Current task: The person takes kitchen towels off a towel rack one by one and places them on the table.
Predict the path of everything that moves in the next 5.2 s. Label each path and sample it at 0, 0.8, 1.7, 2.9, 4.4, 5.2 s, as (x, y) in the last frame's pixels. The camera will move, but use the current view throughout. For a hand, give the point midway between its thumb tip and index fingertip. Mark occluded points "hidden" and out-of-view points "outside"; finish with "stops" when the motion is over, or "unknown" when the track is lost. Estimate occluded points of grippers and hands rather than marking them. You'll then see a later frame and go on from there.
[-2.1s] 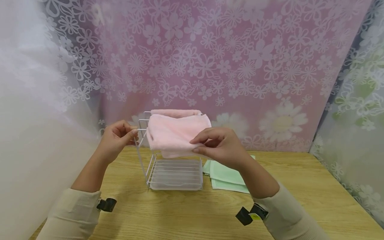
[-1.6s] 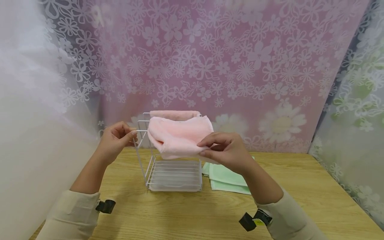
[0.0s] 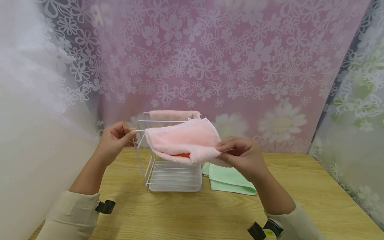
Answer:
pink towel: (184, 141) (190, 145) (230, 180) (268, 191) (289, 185) (297, 179)
right hand: (222, 154) (230, 149) (240, 158) (275, 163) (297, 157) (301, 152)

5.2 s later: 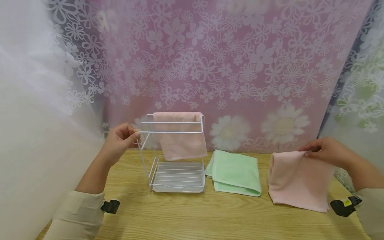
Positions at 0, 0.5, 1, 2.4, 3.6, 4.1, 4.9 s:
pink towel: (300, 180) (292, 176) (286, 175) (284, 177) (278, 177) stops
right hand: (304, 153) (296, 151) (289, 150) (278, 150) (265, 146) (259, 147) (247, 150)

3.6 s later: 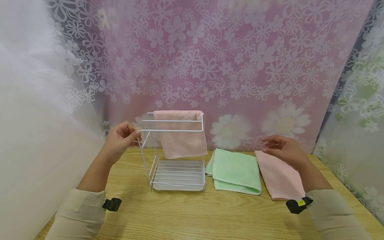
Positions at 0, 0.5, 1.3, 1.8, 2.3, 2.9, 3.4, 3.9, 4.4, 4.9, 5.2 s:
right hand: (266, 145) (259, 146) (247, 149) (241, 145) (235, 138) (224, 126) (212, 120) (202, 114) (196, 112) (192, 112) (190, 113)

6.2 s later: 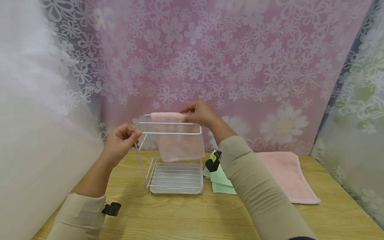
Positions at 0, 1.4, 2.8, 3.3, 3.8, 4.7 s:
pink towel: (179, 137) (181, 132) (178, 133) (175, 130) (173, 126) (169, 122)

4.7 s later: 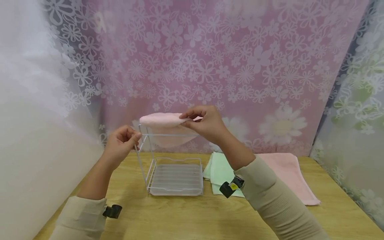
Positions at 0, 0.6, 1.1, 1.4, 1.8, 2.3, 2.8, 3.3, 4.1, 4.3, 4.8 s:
pink towel: (170, 124) (168, 122) (169, 123) (170, 123) (173, 124) (175, 126) (177, 128) (180, 129) (184, 129) (185, 128) (188, 130)
right hand: (186, 121) (187, 124) (189, 126) (191, 129) (194, 131) (198, 132) (201, 135) (206, 136) (212, 133) (214, 133) (218, 134)

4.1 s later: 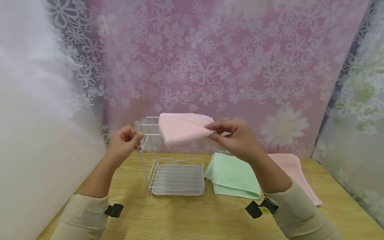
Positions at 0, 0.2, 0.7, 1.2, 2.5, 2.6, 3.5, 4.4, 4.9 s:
pink towel: (185, 129) (186, 128) (189, 130) (193, 130) (225, 134) (229, 134) (259, 146) (246, 172) (232, 188)
right hand: (212, 133) (215, 133) (219, 134) (226, 133) (261, 129) (264, 127) (285, 135) (270, 157) (255, 173)

